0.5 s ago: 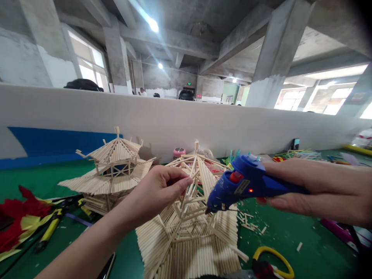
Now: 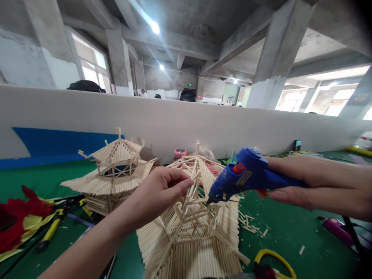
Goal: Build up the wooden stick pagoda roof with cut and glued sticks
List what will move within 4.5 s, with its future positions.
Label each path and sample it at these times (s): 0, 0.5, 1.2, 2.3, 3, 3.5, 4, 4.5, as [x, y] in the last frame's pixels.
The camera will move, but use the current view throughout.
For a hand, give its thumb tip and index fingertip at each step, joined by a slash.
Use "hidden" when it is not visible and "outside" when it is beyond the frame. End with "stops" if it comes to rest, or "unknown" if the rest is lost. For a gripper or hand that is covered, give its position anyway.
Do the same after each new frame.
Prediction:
blue hot glue gun: [246, 175] [242, 165] [237, 150] [231, 139] [238, 149] [249, 171] [242, 163] [251, 175]
right hand: [283, 201]/[248, 173] [273, 189]/[238, 165] [259, 171]/[238, 160] [245, 155]/[234, 153] [255, 170]/[236, 158] [274, 198]/[243, 172] [266, 187]/[242, 168] [279, 203]/[244, 174]

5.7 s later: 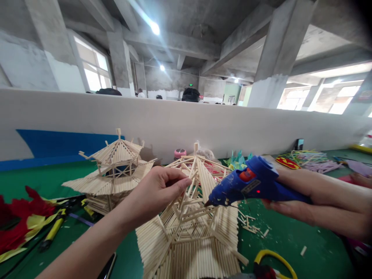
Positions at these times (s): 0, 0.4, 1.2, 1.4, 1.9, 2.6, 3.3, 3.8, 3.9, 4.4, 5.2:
blue hot glue gun: [253, 183] [257, 182] [272, 210] [273, 213] hidden hidden hidden hidden hidden hidden [288, 202]
short wooden stick: [186, 191] [186, 191] [171, 183] [180, 187] [195, 180] [195, 184] [198, 186] [201, 185] [201, 186] [200, 184] [201, 182]
left hand: [192, 182]/[188, 195] [192, 182]/[188, 195] [179, 169]/[175, 182] [186, 169]/[176, 191] [200, 169]/[193, 179] [200, 168]/[198, 177] [194, 190]/[200, 190] [200, 195]/[199, 196] [201, 196]/[198, 197] [198, 192]/[198, 196] [202, 193]/[202, 194]
right hand: [277, 204]/[246, 169] [284, 206]/[258, 169] unknown

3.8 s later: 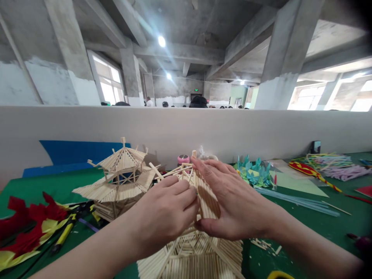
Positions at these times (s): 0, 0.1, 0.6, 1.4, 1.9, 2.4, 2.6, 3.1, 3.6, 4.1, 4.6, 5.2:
right hand: [205, 222]/[194, 160] [206, 221]/[194, 160] [204, 223]/[197, 160] [205, 230]/[199, 167] [205, 226]/[199, 165] [204, 225]/[199, 163] [203, 225]/[199, 163] [206, 231]/[198, 168] [205, 228]/[201, 168] [207, 224]/[201, 169] [208, 223]/[201, 168] [218, 230]/[210, 178]

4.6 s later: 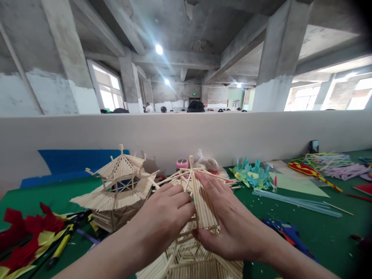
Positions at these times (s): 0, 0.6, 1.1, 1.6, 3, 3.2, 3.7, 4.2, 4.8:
left hand: [189, 210]/[194, 220] [190, 210]/[191, 220] [189, 214]/[192, 223] [187, 226]/[193, 229] [179, 230]/[195, 224] [179, 228]/[192, 230] [182, 229]/[191, 230] stops
right hand: [204, 230]/[197, 174] [213, 237]/[205, 184] [209, 182]/[208, 193] [191, 195]/[189, 168] [191, 195]/[189, 165] [193, 184]/[191, 171] [194, 181]/[194, 177] [193, 178]/[195, 174] [193, 176]/[195, 174]

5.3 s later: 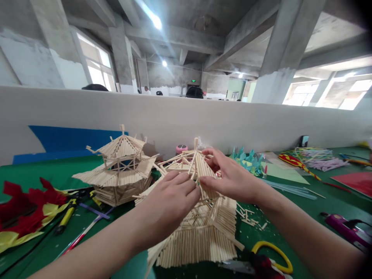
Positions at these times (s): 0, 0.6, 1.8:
right hand: [205, 178]/[201, 156] [206, 183]/[199, 151] [217, 188]/[210, 155]

